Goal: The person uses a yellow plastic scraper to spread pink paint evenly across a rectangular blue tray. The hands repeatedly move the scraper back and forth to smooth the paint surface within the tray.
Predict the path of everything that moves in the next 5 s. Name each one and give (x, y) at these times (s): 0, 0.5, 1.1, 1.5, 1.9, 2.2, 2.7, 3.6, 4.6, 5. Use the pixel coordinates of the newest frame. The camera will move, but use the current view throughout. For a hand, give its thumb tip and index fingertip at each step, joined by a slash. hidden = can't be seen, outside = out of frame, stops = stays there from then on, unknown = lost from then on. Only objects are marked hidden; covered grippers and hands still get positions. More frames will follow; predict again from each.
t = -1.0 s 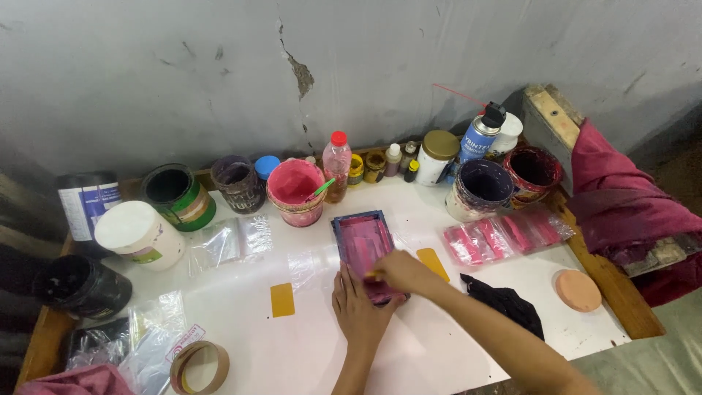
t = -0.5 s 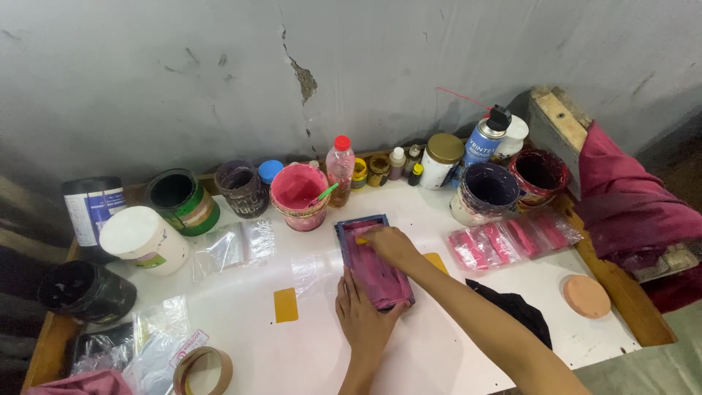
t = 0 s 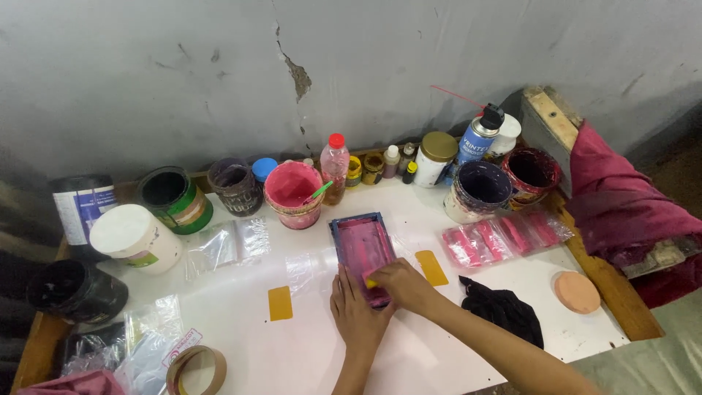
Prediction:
yellow plastic scraper: (374, 282) (367, 238) (374, 269) (381, 287) (372, 249) (357, 258) (356, 249) (355, 238) (369, 288) (369, 288)
left hand: (399, 300)/(347, 268) (401, 302)/(344, 269) (398, 299)/(345, 269) (396, 302)/(346, 269) (403, 301)/(345, 269) (394, 300)/(347, 271) (401, 300)/(344, 272) (404, 302)/(343, 271) (395, 300)/(337, 270) (343, 274)/(346, 263)
right hand: (383, 290)/(372, 285) (365, 239)/(360, 241) (383, 276)/(371, 271) (380, 289)/(385, 298) (366, 245)/(380, 256) (362, 263)/(361, 267) (360, 253)/(363, 257) (359, 241)/(345, 240) (377, 293)/(368, 290) (378, 286)/(367, 288)

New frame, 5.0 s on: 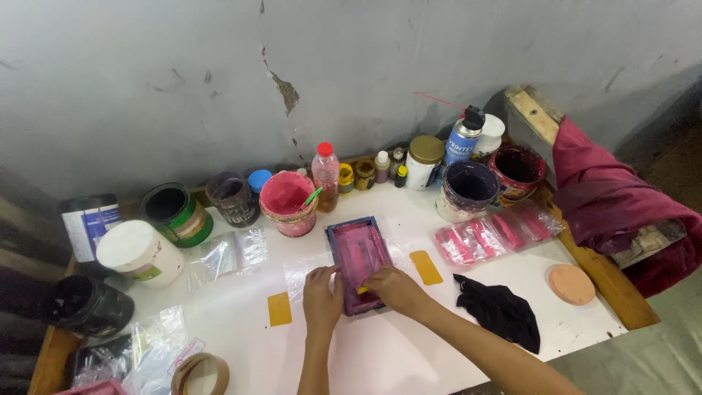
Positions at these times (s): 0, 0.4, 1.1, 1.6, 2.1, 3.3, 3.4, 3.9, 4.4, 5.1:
yellow plastic scraper: (364, 289) (364, 289) (352, 231) (363, 248) (357, 233) (370, 267) (366, 245) (363, 253) (372, 285) (356, 260)
left hand: (338, 275)/(341, 265) (340, 264)/(333, 246) stops
right hand: (373, 286)/(363, 289) (373, 287)/(365, 288) (358, 233)/(352, 230) (372, 251)/(361, 247) (365, 236)/(356, 234) (374, 270)/(366, 270) (369, 248)/(359, 246) (373, 257)/(360, 252) (376, 292)/(369, 288) (364, 265)/(355, 260)

